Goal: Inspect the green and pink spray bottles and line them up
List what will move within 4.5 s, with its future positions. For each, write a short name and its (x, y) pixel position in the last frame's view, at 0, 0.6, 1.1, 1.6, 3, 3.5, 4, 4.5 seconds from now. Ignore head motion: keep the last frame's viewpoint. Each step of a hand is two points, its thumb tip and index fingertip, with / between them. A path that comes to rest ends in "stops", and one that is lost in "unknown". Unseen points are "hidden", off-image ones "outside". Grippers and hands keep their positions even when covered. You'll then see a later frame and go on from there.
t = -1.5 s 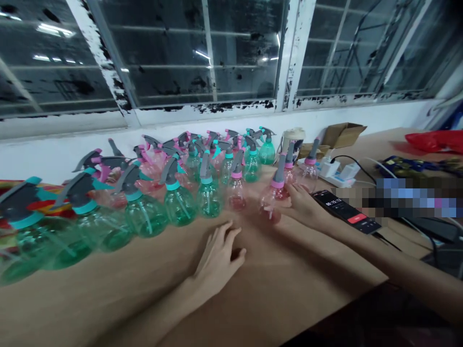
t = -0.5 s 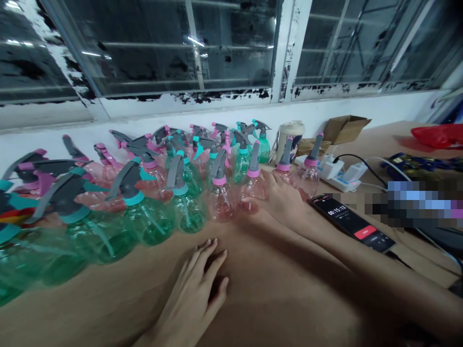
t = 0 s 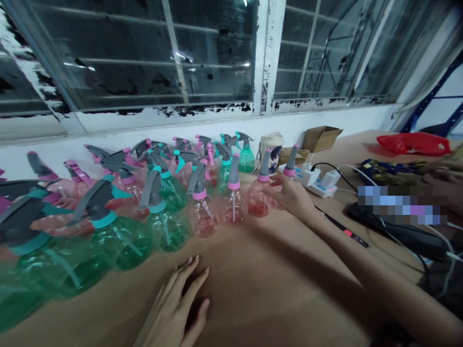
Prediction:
pink spray bottle: (260, 191) (269, 209) (208, 289) (151, 316) (152, 316) (148, 323) (150, 318) (152, 317)
left hand: (199, 302)/(207, 271) (201, 295)/(203, 264) (191, 315)/(185, 246) (131, 299)/(151, 262) (136, 291)/(138, 296) (141, 287)/(139, 299) (135, 291)/(137, 295) (140, 283)/(146, 284)
right hand: (263, 187)/(270, 180) (266, 211)/(276, 201) outside/(202, 286) outside/(148, 299) (203, 308)/(195, 270) stops

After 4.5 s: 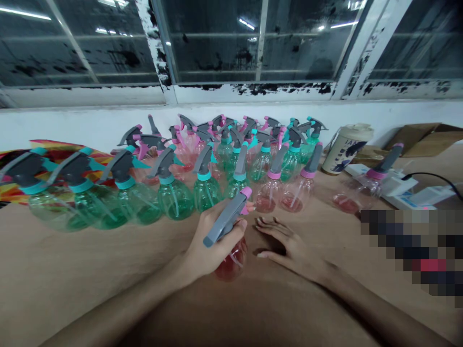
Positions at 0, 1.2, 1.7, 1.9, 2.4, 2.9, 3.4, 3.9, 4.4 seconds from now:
pink spray bottle: (231, 246) (230, 246) (228, 246) (228, 246) (230, 245) (229, 244) (230, 242) (236, 246) (287, 242)
left hand: (242, 220)/(245, 221) (244, 221)/(243, 227) (247, 218)/(241, 227) (245, 218)/(247, 221) (243, 220)/(249, 220) (245, 220)/(244, 226) (243, 220)/(249, 220) (251, 218)/(251, 203) (304, 258)/(288, 209)
right hand: (262, 257)/(256, 226) (263, 257)/(256, 227) (263, 257)/(256, 227) (263, 257)/(256, 226) (264, 258)/(257, 227) (264, 257)/(256, 226) (263, 266)/(257, 223) (226, 298)/(237, 234) (291, 277)/(294, 238)

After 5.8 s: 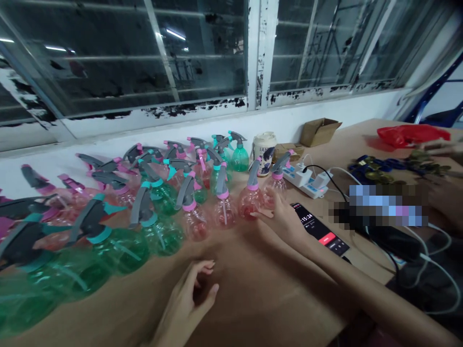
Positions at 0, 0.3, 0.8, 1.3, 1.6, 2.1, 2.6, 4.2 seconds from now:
pink spray bottle: (276, 185) (276, 185) (275, 187) (288, 204) (238, 266) outside outside outside
left hand: (209, 285)/(211, 268) (211, 278)/(212, 264) (213, 278)/(213, 265) (199, 294)/(203, 279) (175, 321)/(181, 292) outside/(87, 332) outside/(107, 310) outside/(113, 307)
right hand: (255, 212)/(264, 190) (279, 190)/(287, 180) (274, 181)/(276, 177) (291, 200)/(294, 192) (238, 276)/(243, 252) outside (232, 256)/(237, 244) outside/(198, 302)

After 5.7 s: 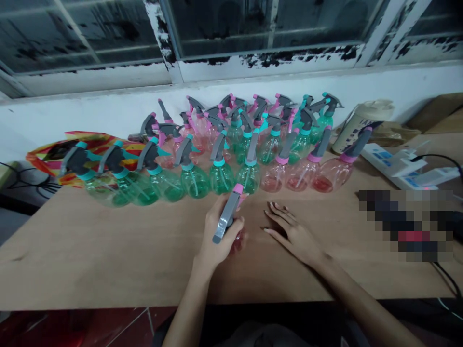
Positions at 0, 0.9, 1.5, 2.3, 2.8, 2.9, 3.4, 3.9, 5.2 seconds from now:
pink spray bottle: hidden (231, 230) (231, 229) (231, 230) (231, 230) (232, 231) (234, 228) (233, 229) (295, 227)
right hand: (268, 231)/(264, 212) (272, 228)/(267, 212) (272, 228)/(267, 212) (274, 227)/(268, 212) (274, 227)/(268, 212) (274, 227)/(268, 213) (274, 228)/(268, 213) (274, 227)/(267, 213) (273, 246)/(276, 215)

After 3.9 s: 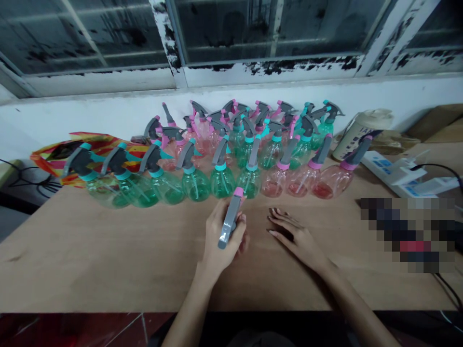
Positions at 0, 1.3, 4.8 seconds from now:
pink spray bottle: (234, 234) (288, 232) (365, 181)
green spray bottle: (101, 185) (101, 185) (162, 255)
left hand: (242, 216)/(243, 203) (292, 234)/(276, 195) (203, 245)/(181, 237)
right hand: (274, 233)/(268, 218) (274, 252)/(277, 221) (235, 270)/(235, 233)

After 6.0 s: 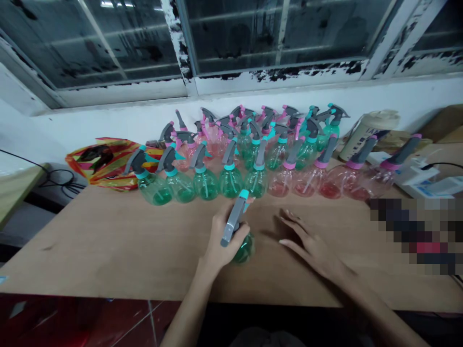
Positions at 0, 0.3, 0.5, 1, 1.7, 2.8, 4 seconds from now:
green spray bottle: (228, 242) (239, 243) (241, 240) (240, 240) (239, 238) (243, 235) (244, 236)

